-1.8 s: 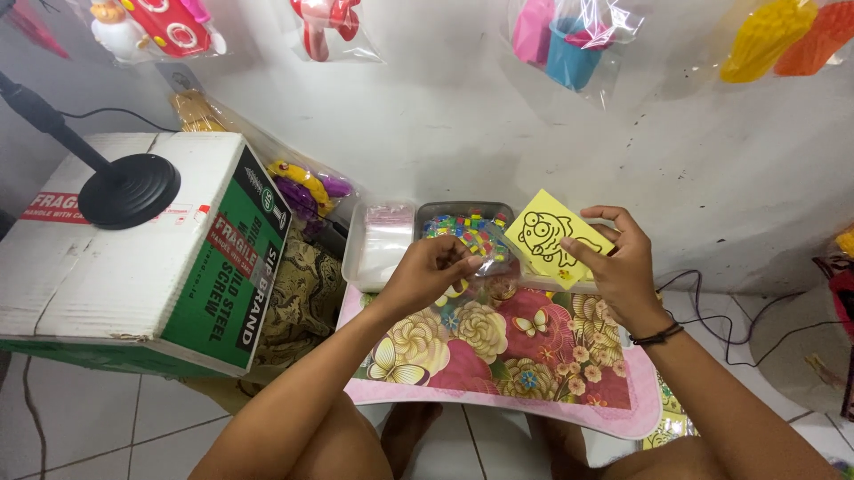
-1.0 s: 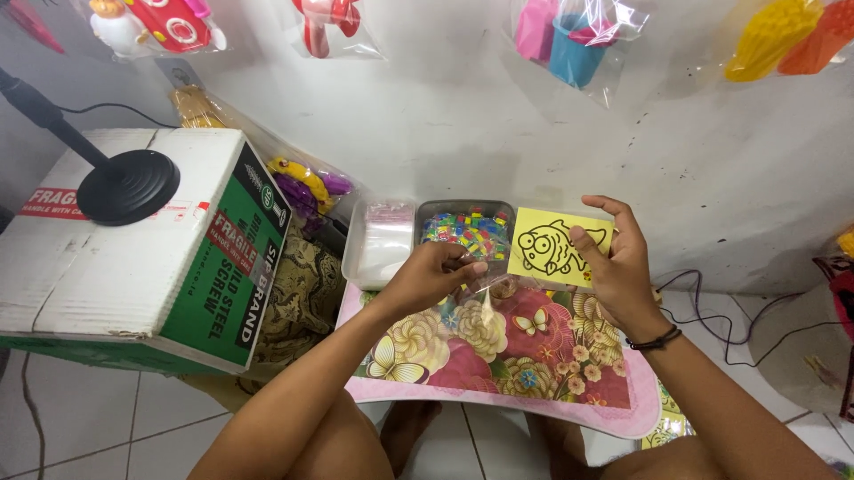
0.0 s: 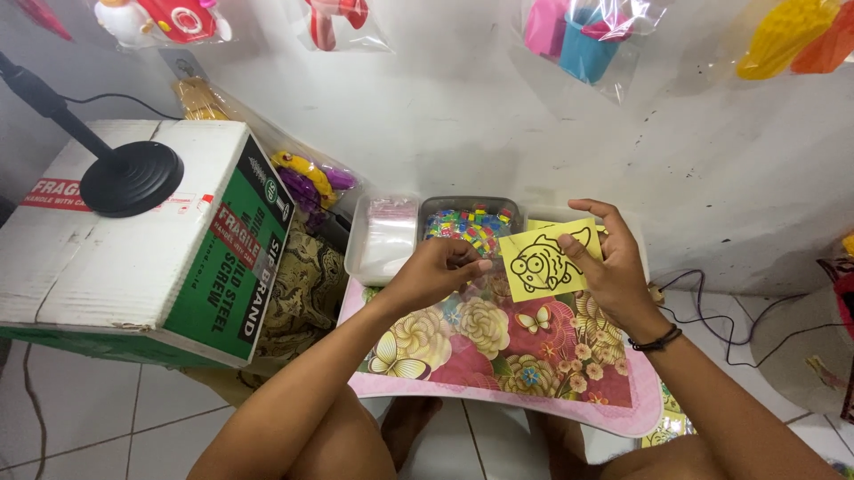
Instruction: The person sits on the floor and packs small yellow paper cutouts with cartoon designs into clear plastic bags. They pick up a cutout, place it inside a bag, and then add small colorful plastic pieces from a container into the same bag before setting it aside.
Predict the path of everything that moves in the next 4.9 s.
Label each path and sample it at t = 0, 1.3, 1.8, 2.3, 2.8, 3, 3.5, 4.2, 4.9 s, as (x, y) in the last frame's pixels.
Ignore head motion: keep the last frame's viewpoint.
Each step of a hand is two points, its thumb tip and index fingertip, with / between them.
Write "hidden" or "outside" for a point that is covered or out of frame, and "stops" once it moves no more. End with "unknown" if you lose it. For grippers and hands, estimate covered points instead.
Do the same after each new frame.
yellow fish cartoon card: (550, 260) (534, 277) (526, 258) (519, 257) (515, 258) (515, 259) (509, 264) (501, 272) (495, 281)
clear plastic bag: (480, 289) (477, 304) (477, 294) (476, 294) (478, 292) (478, 292) (482, 290) (492, 282) (497, 278)
left hand: (482, 268)/(480, 275) (488, 283)/(489, 283) (486, 273)/(488, 273) (485, 270)/(487, 268) (480, 266)/(482, 265) (480, 267)/(482, 265) (485, 267)/(487, 262) stops
right hand: (568, 237)/(576, 205) (551, 246)/(543, 225) (567, 238)/(570, 212) (555, 246)/(553, 224) (548, 246)/(546, 224) (546, 249)/(545, 226) (546, 254)/(544, 231) (541, 260)/(535, 240) (548, 247)/(526, 248)

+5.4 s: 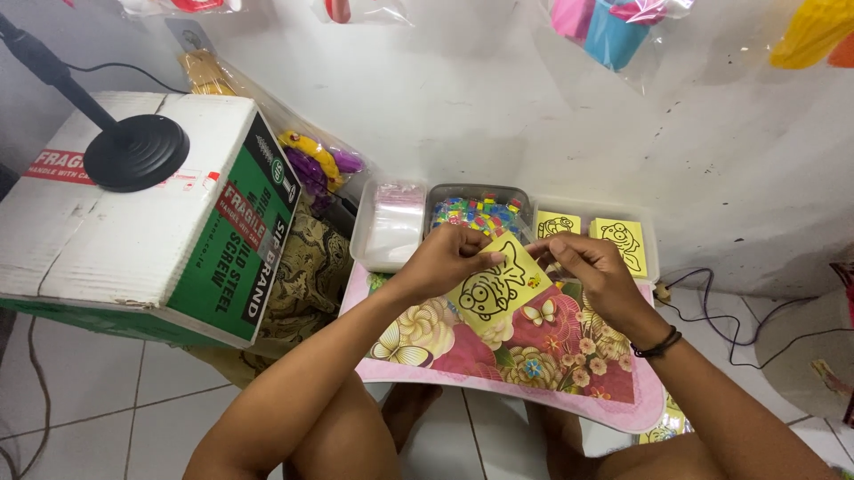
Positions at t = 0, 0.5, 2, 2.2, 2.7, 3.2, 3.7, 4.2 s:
clear plastic bag: (503, 276) (504, 281) (519, 261) (520, 264) (520, 269) (518, 270) (519, 266) (511, 261)
left hand: (496, 259)/(495, 263) (504, 264)/(504, 267) (492, 272)/(492, 255) (492, 275)/(493, 257) (492, 278)/(495, 262) (495, 277)/(499, 259) (495, 284)/(499, 253) (486, 281)/(491, 242)
right hand: (558, 242)/(530, 248) (548, 247)/(522, 255) (565, 234)/(554, 235) (573, 227)/(555, 244) (560, 243)/(541, 252) (545, 270)/(536, 253) (543, 267)/(541, 246) (547, 247)/(538, 242)

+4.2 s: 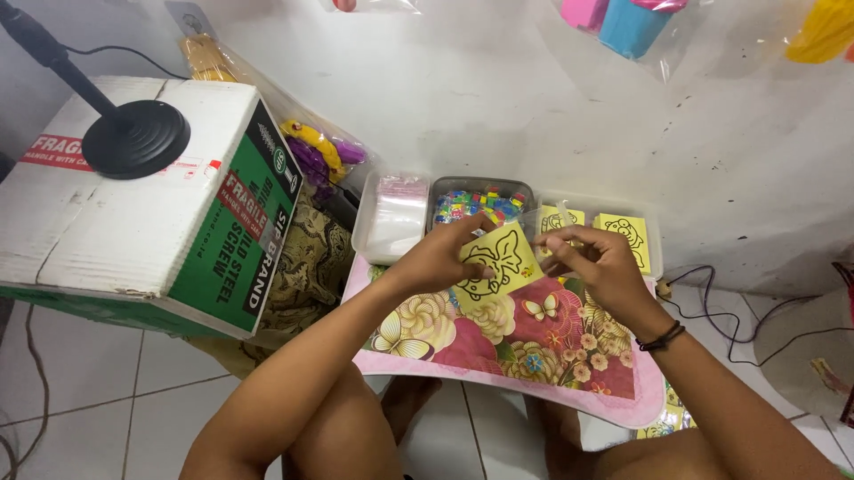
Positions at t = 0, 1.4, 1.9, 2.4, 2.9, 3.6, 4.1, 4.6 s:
yellow fish cartoon card: (496, 264) (491, 250) (495, 254) (500, 255) stops
clear plastic bag: (515, 256) (507, 235) (512, 239) (517, 242) stops
left hand: (490, 276)/(495, 236) (484, 261)/(488, 213) (486, 264)/(492, 218) stops
right hand: (552, 242)/(542, 237) (515, 288)/(515, 286) (514, 281)/(533, 294) (525, 284)/(536, 288) (506, 303)/(507, 310) (514, 312)/(511, 317) (524, 306)/(519, 305) (521, 317)/(520, 320)

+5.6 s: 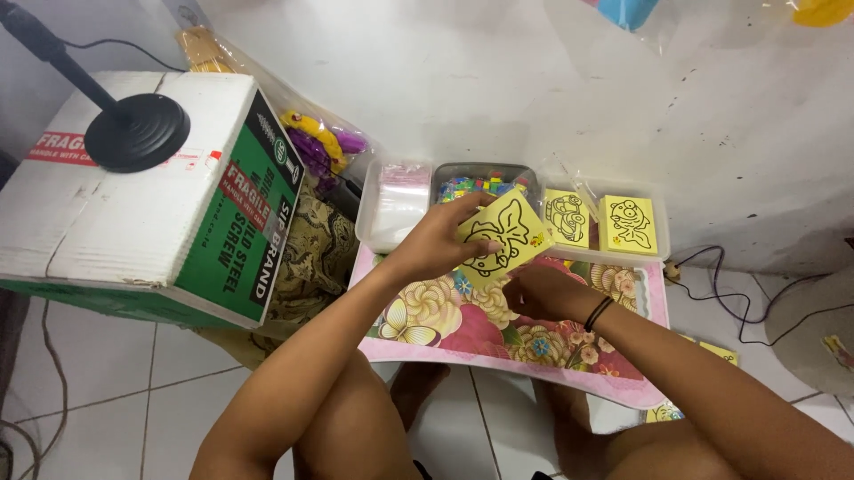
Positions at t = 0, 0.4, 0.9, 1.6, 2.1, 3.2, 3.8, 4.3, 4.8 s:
yellow fish cartoon card: (503, 239) (501, 239) (502, 238) (502, 237) (497, 241) (504, 276) (499, 286) (500, 281) (496, 278)
clear plastic bag: (522, 224) (520, 225) (521, 224) (520, 223) (517, 226) (528, 263) stops
left hand: (494, 248)/(500, 204) (493, 248)/(499, 203) (493, 250)/(499, 205) (491, 249)/(497, 205) (491, 252)/(496, 207) (495, 281)/(511, 244) (493, 289)/(508, 259) (495, 284)/(505, 254) (495, 287)/(502, 245)
right hand: (520, 309)/(522, 313) (520, 326)/(529, 320) (521, 310)/(526, 310) (521, 312)/(521, 299) (531, 293)/(535, 294) (581, 259)/(575, 251) (563, 273)/(553, 277) (550, 274)/(542, 264) (543, 275)/(539, 264)

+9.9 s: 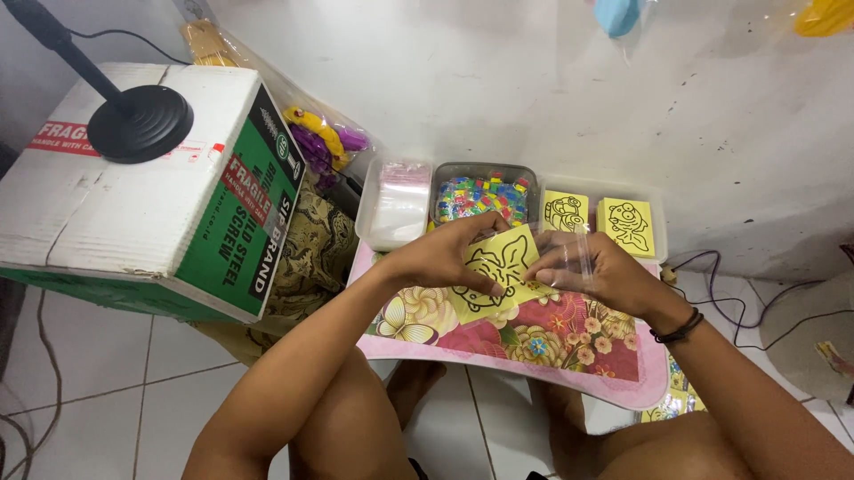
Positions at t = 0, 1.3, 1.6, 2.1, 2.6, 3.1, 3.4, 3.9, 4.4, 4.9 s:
yellow fish cartoon card: (499, 273) (476, 263) (471, 240) (445, 219) (444, 213) (442, 215) (445, 220) (447, 221) (453, 229) (470, 262)
clear plastic bag: (522, 268) (501, 255) (489, 226) (461, 195) (462, 188) (464, 192) (466, 198) (467, 201) (473, 215) (492, 248)
small packet of colorful plastic pieces: hidden hidden hidden hidden hidden hidden hidden hidden (540, 174) (562, 219)
left hand: (492, 295)/(504, 244) (475, 282)/(482, 235) (467, 260)/(470, 214) (452, 238)/(440, 182) (452, 233)/(445, 171) (450, 235)/(446, 178) (451, 241)/(448, 183) (451, 244)/(449, 187) (454, 250)/(456, 197) (463, 283)/(477, 223)
right hand: (544, 275)/(530, 278) (551, 244)/(544, 253) (564, 217)/(556, 225) (526, 221)/(516, 209) (481, 208)/(483, 198) (493, 202)/(491, 202) (487, 209)/(485, 199) (497, 217)/(512, 202) (551, 174)/(548, 172) (577, 211)/(565, 203)

